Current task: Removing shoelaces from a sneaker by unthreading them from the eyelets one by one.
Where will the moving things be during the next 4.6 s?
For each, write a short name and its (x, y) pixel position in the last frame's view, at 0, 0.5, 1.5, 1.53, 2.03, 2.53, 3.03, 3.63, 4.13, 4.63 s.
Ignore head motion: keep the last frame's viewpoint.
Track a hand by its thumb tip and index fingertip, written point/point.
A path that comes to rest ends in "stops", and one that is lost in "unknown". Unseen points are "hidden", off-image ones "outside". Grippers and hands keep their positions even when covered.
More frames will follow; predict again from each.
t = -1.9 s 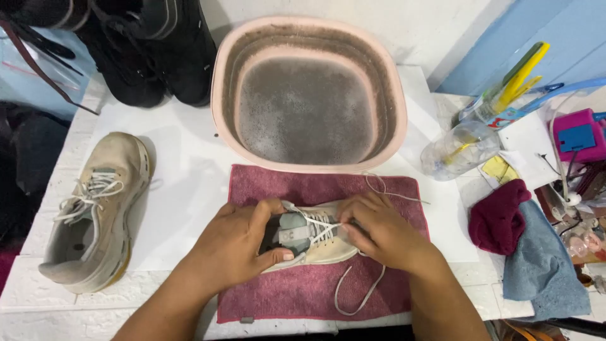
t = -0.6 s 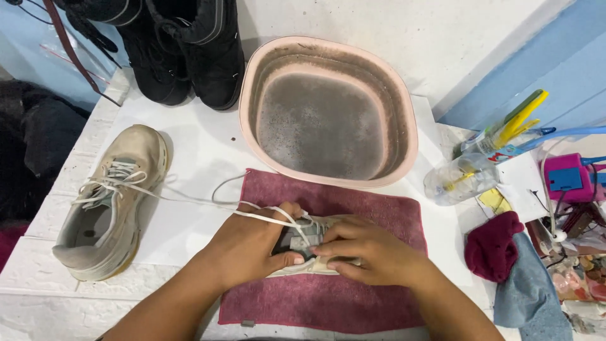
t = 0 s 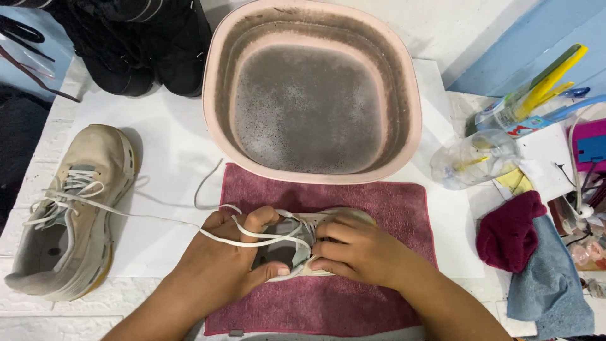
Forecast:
beige sneaker: (297, 244) (298, 245) (298, 250) (299, 250) (302, 248) (301, 244) (301, 231) (301, 229) (301, 237) (298, 248)
white shoelace: (305, 237) (303, 237) (320, 247) (320, 249) (325, 252) (327, 245) (325, 220) (324, 222) (318, 239) (311, 250)
left hand: (284, 271)/(275, 217) (292, 275)/(274, 223) (285, 276)/(306, 228) (284, 275)/(304, 232) (284, 272)/(299, 238) (286, 271)/(300, 219) (293, 255)/(273, 226) (291, 259)/(275, 253) (299, 281)/(299, 230) (297, 278)/(285, 241)
right hand: (311, 267)/(314, 254) (313, 296)/(316, 274) (330, 293)/(324, 284) (338, 300)/(333, 299) (469, 338)/(392, 288) (423, 267)/(470, 259) (441, 223)/(430, 221) (331, 276)/(335, 280) (330, 241)/(319, 224) (321, 242)/(301, 231)

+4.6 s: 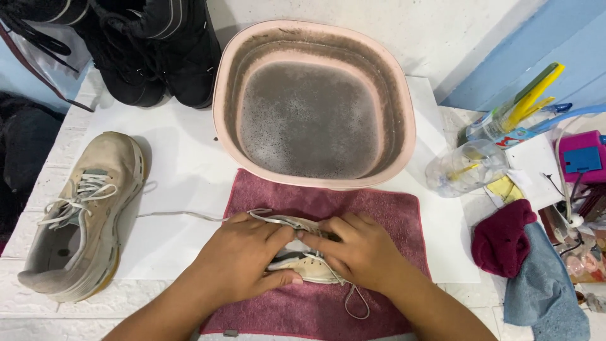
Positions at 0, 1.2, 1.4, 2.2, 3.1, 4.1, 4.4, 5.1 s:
beige sneaker: (299, 250) (307, 243) (295, 239) (295, 236) (289, 239) (284, 247) (285, 243) (291, 238)
white shoelace: (312, 252) (336, 235) (320, 231) (312, 234) (303, 235) (284, 263) (289, 239) (292, 232)
left hand: (299, 278)/(287, 243) (286, 278)/(275, 263) (275, 276)/(265, 262) (300, 271)/(282, 232) (279, 265)/(284, 236) (286, 244)/(273, 246) (267, 242)/(281, 237) (277, 240)/(272, 224)
right hand: (322, 244)/(303, 233) (473, 186)/(472, 199) (546, 190)/(552, 202) (328, 247)/(322, 218) (293, 283)/(303, 248) (321, 284)/(304, 281) (306, 226)/(296, 222) (312, 219)/(310, 214)

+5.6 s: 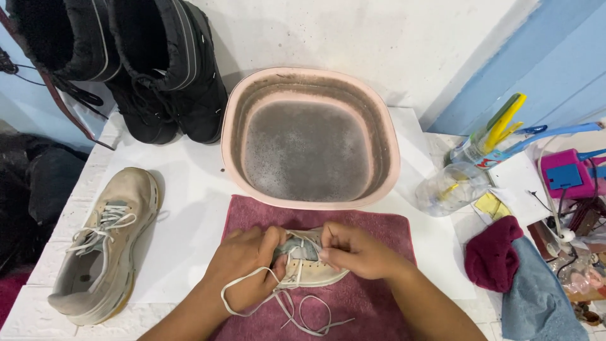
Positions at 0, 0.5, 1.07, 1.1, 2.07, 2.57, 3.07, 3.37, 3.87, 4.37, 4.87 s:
white shoelace: (301, 254) (305, 244) (301, 250) (302, 249) (303, 252) (303, 254) (324, 252) (323, 250) (324, 252) (312, 253) (323, 252)
left hand: (283, 260)/(279, 248) (287, 267)/(281, 244) (288, 270)/(281, 250) (287, 270)/(281, 250) (286, 272)/(287, 245) (285, 284)/(286, 250) (286, 284)/(287, 251) (287, 284)/(288, 251) (287, 287)/(289, 253) stops
right hand: (321, 255)/(326, 249) (338, 220)/(333, 228) (308, 236)/(304, 230) (308, 235)/(305, 231) unknown

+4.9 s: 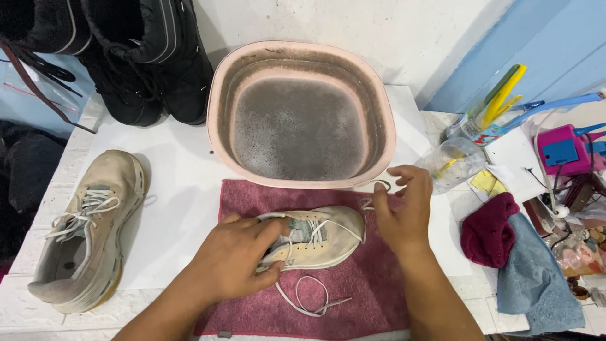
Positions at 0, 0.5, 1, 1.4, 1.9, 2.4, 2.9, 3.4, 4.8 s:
white shoelace: (317, 232) (306, 242) (283, 253) (285, 222) (301, 229) (324, 234) (336, 237) (321, 238) hidden
left hand: (280, 267)/(286, 237) (280, 266)/(292, 257) (262, 235)/(256, 232) (206, 204)/(191, 183) (294, 266)/(285, 241) (294, 261)/(289, 242) (294, 264)/(288, 251) (282, 263)/(279, 254) (288, 271)/(286, 243)
right hand: (380, 188)/(384, 182) (308, 248)/(306, 240) (310, 243)/(311, 241) (310, 259)/(314, 244) (308, 257)/(316, 244) (328, 250)/(346, 245) (364, 241)/(367, 253) (356, 232)/(355, 225) unknown

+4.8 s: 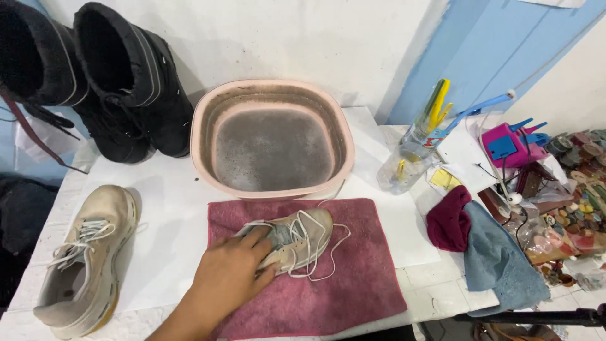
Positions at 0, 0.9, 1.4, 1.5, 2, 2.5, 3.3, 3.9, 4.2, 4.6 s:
white shoelace: hidden (310, 230) (306, 233) (305, 239) (304, 240) (247, 200) (254, 223) (290, 227) (287, 226) (293, 233)
left hand: (276, 270)/(271, 246) (270, 274)/(269, 261) (270, 273)/(267, 261) (271, 274)/(268, 260) (271, 274)/(268, 261) (270, 270)/(271, 255) (210, 210)/(229, 208) (296, 263)/(288, 239) (287, 258)/(273, 252) (282, 259)/(272, 257)

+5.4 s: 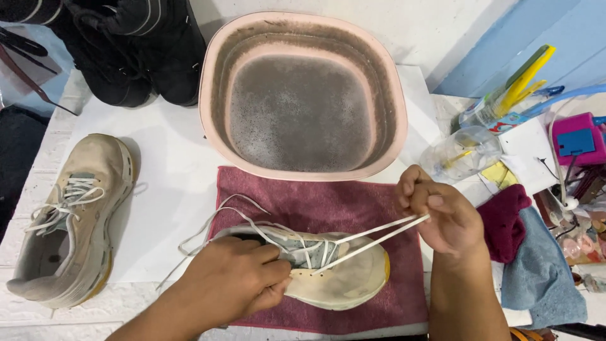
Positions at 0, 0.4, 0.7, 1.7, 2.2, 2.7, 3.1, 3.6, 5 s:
beige sneaker: (295, 265) (290, 271) (291, 273) (276, 259) (275, 253) (274, 249) (266, 251) (276, 248) (285, 246)
white shoelace: (331, 251) (325, 255) (324, 259) (312, 248) (321, 239) (305, 244) (286, 243) (296, 237) (310, 244)
left hand: (286, 275)/(268, 282) (276, 284)/(259, 279) (275, 283)/(256, 279) (264, 238)/(269, 225) (260, 247)/(241, 231) (267, 238)/(256, 236) (240, 199)/(237, 189) (291, 276)/(285, 250) (295, 265)/(295, 244)
right hand: (434, 201)/(427, 220) (552, 186)/(531, 211) (588, 189)/(565, 215) (345, 291)/(354, 294) (395, 194)/(416, 158) (317, 255)/(309, 255) (311, 256)/(299, 258) (314, 263)/(311, 259) (323, 245)/(323, 244)

